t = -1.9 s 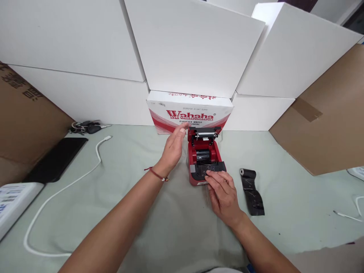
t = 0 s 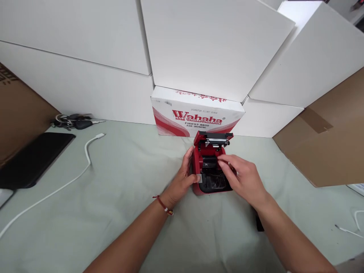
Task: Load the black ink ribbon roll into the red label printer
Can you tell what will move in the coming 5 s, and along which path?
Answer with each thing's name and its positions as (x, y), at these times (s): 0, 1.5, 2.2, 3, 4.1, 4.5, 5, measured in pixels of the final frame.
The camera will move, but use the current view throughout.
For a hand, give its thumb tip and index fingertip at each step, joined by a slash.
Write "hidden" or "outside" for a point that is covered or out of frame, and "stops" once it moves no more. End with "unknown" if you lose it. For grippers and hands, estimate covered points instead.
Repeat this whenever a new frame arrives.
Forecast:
black ink ribbon roll: (259, 221) (265, 215) (210, 168) (212, 164) (215, 179) (211, 162) (210, 163)
left hand: (199, 177)/(194, 147) (201, 175)/(197, 147) (200, 176)/(197, 147) (193, 153)/(189, 134) (205, 176)/(202, 149) (199, 171)/(193, 142) (188, 154)/(193, 149)
right hand: (221, 165)/(215, 162) (262, 206)/(252, 199) (213, 161)/(204, 157) (217, 196)/(214, 181) (221, 198)/(215, 183) (222, 199)/(214, 185) (212, 162)/(209, 159)

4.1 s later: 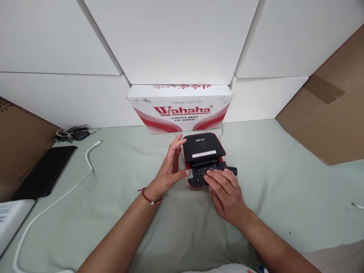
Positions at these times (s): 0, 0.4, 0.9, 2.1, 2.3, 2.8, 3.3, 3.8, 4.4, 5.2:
black ink ribbon roll: (233, 171) (233, 171) (233, 171) (242, 206) (214, 166) (202, 158) (199, 157) (208, 173) (205, 173) (202, 156)
black ink ribbon roll: (205, 171) (201, 154) (203, 156) (255, 196) stops
left hand: (193, 170)/(188, 143) (188, 165)/(181, 137) (178, 149)/(185, 143) (183, 149)/(189, 145) (184, 149)/(189, 145) (183, 149)/(189, 145) (167, 130)/(178, 125) (180, 163)/(196, 163) (192, 169)/(180, 136) (190, 169)/(183, 138)
right hand: (215, 189)/(203, 176) (215, 190)/(204, 177) (205, 153)/(203, 151) (239, 198)/(227, 194) (216, 161)/(207, 154) (201, 155)/(196, 151) (212, 192)/(197, 183) (213, 196)/(201, 183) (215, 195)/(202, 184) (211, 157)/(205, 157)

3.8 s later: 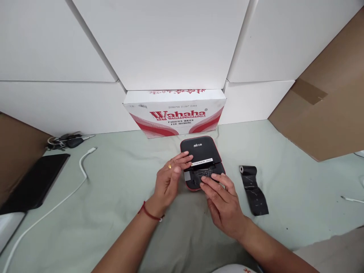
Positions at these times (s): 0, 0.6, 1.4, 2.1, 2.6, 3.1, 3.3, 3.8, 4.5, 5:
black ink ribbon roll: (205, 174) (203, 174) (198, 158) (239, 167) (228, 168) stops
black ink ribbon roll: (252, 187) (252, 187) (252, 187) (252, 187) (252, 183) (262, 192) (215, 167) (197, 159) (199, 156) (202, 176)
left hand: (177, 165)/(193, 165) (190, 171)/(176, 139) (187, 171)/(179, 141) (181, 160)/(179, 140) (181, 157)/(183, 143) (180, 157)/(185, 144) (179, 157)/(184, 144) (179, 157)/(184, 144) (162, 128)/(179, 124) (175, 167)/(191, 165)
right hand: (211, 196)/(198, 184) (213, 196)/(199, 185) (207, 158)/(202, 158) (240, 158)/(236, 157) (252, 167)/(242, 165) (247, 178)/(238, 164) (217, 165)/(209, 154) (199, 154)/(194, 153) (216, 189)/(205, 179) (219, 189)/(206, 181)

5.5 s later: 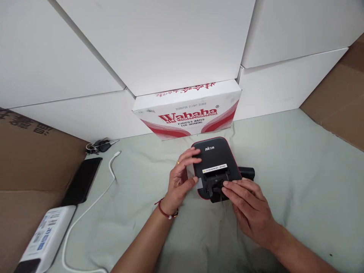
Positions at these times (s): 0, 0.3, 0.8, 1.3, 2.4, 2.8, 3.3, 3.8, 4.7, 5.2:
black ink ribbon roll: (247, 174) (247, 174) (247, 174) (247, 174) (256, 202) (217, 165) (208, 163) (209, 165) (218, 181) (218, 179)
black ink ribbon roll: (216, 186) (217, 184) (209, 161) (208, 163) (271, 209) stops
left hand: (201, 178)/(201, 161) (202, 180)/(184, 145) (199, 177)/(189, 144) (194, 162)/(192, 144) (191, 159)/(196, 146) (192, 158)/(196, 146) (191, 157)/(197, 146) (177, 141)/(185, 132) (198, 176)/(208, 172) (204, 180)/(186, 145)
right hand: (237, 201)/(222, 190) (238, 201)/(222, 191) (235, 198)/(223, 188) (215, 157)/(214, 158) (259, 194)/(249, 191) (221, 161)/(212, 151) (208, 161)/(201, 156) (224, 198)/(211, 188) (227, 201)/(212, 190) (228, 200)/(213, 190)

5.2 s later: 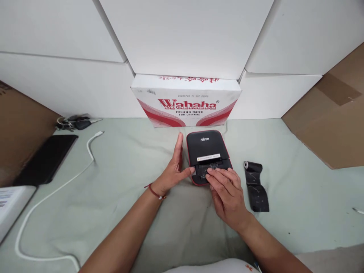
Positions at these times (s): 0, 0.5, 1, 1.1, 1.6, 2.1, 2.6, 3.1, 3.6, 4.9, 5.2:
black ink ribbon roll: (209, 168) (201, 152) (211, 152) (230, 151) (232, 190) stops
black ink ribbon roll: (255, 184) (255, 184) (255, 184) (255, 184) (255, 184) (247, 184) (195, 161) (194, 155) (192, 157) (210, 173) (204, 155)
left hand: (196, 167)/(181, 133) (197, 165)/(189, 132) (197, 164)/(191, 134) (197, 164)/(190, 133) (196, 162)/(189, 133) (196, 163)/(187, 132) (197, 164)/(187, 132) (196, 163)/(186, 132) (188, 150)/(182, 128) (193, 166)/(180, 133) (195, 167)/(184, 135)
right hand: (216, 187)/(204, 176) (216, 155)/(208, 148) (214, 157)/(207, 150) (232, 155)/(225, 147) (251, 159)/(243, 151) (257, 172)/(249, 166) (217, 152)/(213, 148) (205, 150)/(200, 145) (216, 190)/(204, 179) (220, 190)/(209, 178) (219, 190)/(208, 179)

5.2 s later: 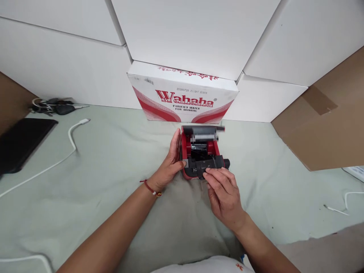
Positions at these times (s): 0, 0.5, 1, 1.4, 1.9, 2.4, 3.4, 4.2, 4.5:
black ink ribbon roll: (226, 163) (226, 163) (226, 163) (226, 163) (232, 199) (200, 146) (203, 149) (203, 165) (205, 149)
black ink ribbon roll: (200, 150) (200, 149) (217, 155) (252, 193) stops
left hand: (189, 163)/(179, 130) (189, 161)/(185, 131) (188, 160)/(185, 131) (188, 160)/(185, 131) (188, 159)/(186, 131) (190, 160)/(185, 131) (182, 118)/(187, 111) (190, 163)/(177, 128) (190, 163)/(179, 130)
right hand: (212, 186)/(202, 174) (203, 146)/(199, 141) (219, 153)/(217, 147) (239, 165)/(234, 159) (237, 197)/(222, 187) (205, 145)/(199, 139) (208, 181)/(200, 166) stops

